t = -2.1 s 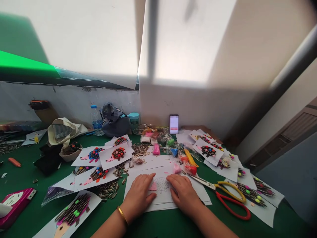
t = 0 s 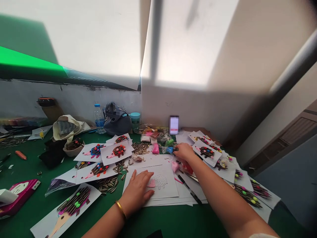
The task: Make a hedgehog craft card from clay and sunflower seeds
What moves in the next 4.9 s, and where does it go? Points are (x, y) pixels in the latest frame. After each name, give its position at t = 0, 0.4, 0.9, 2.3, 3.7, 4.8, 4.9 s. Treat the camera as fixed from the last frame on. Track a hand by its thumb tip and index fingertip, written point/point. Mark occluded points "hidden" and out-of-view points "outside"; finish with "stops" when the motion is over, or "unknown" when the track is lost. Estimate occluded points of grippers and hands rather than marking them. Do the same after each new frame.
small bag of black clay: (176, 149) (181, 143) (164, 168) (155, 170) (162, 177) stops
left hand: (150, 191)/(153, 175) (151, 191)/(154, 175) (156, 167)/(157, 171) (158, 176)/(153, 181) (156, 176)/(152, 181) (158, 175)/(158, 183) (158, 175)/(158, 182)
right hand: (175, 152)/(175, 149) (179, 144)/(180, 141) (164, 168)/(163, 160) (157, 179)/(155, 181) (156, 183)/(156, 170) (158, 178)/(159, 178) (158, 178)/(159, 177)

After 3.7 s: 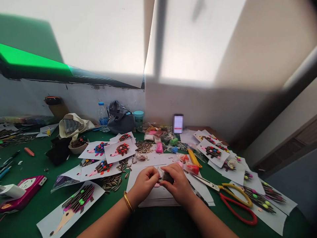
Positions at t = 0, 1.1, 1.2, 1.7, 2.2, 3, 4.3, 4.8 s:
small bag of black clay: (167, 177) (166, 178) (166, 178) (167, 173) (164, 176) (168, 172) (161, 179) (164, 174)
left hand: (160, 176)/(157, 180) (163, 175)/(163, 182) (162, 174)/(162, 182) (159, 170)/(157, 176) (156, 167)/(154, 170) (159, 172)/(156, 175) (158, 170)/(158, 172) (156, 167)/(156, 169)
right hand: (160, 182)/(161, 170) (162, 177)/(163, 177) (162, 177)/(163, 176) (165, 175)/(165, 169) (163, 180)/(161, 171) (164, 175)/(165, 170) (162, 179)/(162, 174) (165, 173)/(165, 169)

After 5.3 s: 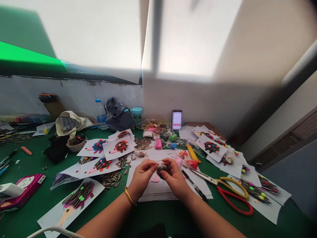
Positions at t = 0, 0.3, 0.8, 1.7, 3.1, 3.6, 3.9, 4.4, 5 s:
small bag of black clay: (162, 170) (166, 167) (164, 171) (163, 175) (164, 173) (166, 167) (165, 168) (165, 169) (173, 158)
left hand: (158, 166)/(158, 168) (153, 164)/(156, 165) (157, 169)/(160, 167) (162, 173)/(162, 169) (157, 170)/(159, 170) (153, 163)/(155, 163) (153, 163)/(152, 163) (156, 167)/(157, 167) (153, 161)/(153, 159)
right hand: (162, 172)/(163, 163) (165, 168)/(168, 160) (164, 171)/(164, 166) (162, 172)/(161, 171) (166, 168)/(163, 167) (167, 165)/(165, 161) (167, 168)/(165, 162) (166, 169)/(164, 163) (175, 161)/(173, 152)

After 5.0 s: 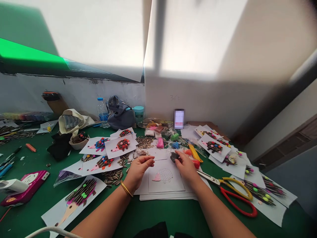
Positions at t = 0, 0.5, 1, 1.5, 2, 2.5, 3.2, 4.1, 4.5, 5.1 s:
left hand: (154, 160)/(154, 158) (151, 156)/(151, 168) (159, 167)/(160, 162) (159, 165)/(157, 171) (163, 168)/(162, 174) (160, 165)/(160, 173) (161, 167)/(163, 173) (162, 167)/(163, 172) (163, 169)/(161, 177) (154, 165)/(157, 164)
right hand: (176, 160)/(174, 151) (179, 160)/(176, 151) (170, 170)/(164, 162) (167, 174)/(161, 166) (163, 175)/(161, 169) (165, 175)/(163, 168) (167, 172)/(161, 168) (166, 173)/(162, 167) (164, 174)/(161, 170) (161, 174)/(159, 173)

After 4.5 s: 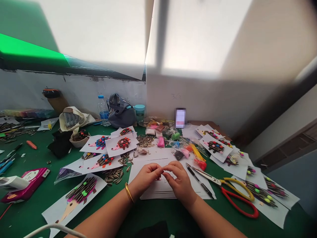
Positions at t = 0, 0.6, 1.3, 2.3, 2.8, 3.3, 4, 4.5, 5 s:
left hand: (164, 169)/(162, 176) (154, 164)/(158, 163) (154, 166)/(157, 161) (153, 166)/(156, 161) (154, 166)/(157, 161) (155, 166)/(158, 162) (157, 164)/(152, 171) (154, 164)/(156, 166) (156, 161)/(157, 163)
right hand: (165, 173)/(162, 169) (162, 173)/(160, 172) (161, 174)/(156, 173) (168, 170)/(162, 167) (178, 160)/(179, 154) (179, 154)/(178, 150) (199, 144)/(196, 144) (191, 146)/(189, 145) (186, 149)/(184, 149)

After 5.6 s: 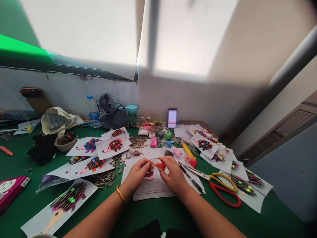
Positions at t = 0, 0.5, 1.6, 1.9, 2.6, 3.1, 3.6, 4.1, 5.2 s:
small bag of red clay: (160, 166) (158, 169) (160, 172) (160, 172) (160, 173) (160, 173) (161, 173) (162, 174) (165, 167)
left hand: (153, 163)/(152, 165) (156, 169)/(154, 169) (155, 170)/(156, 170) (156, 170)/(155, 172) (155, 171)/(156, 172) (155, 171)/(156, 172) (156, 171)/(157, 173) (157, 173)/(159, 173) (153, 167)/(154, 164)
right hand: (161, 168)/(158, 158) (159, 173)/(155, 168) (159, 172)/(159, 172) (159, 173)/(159, 173) (161, 175)/(159, 173) (160, 174)/(159, 174) (160, 172)/(160, 174) (160, 173)/(160, 174) (162, 167)/(163, 168)

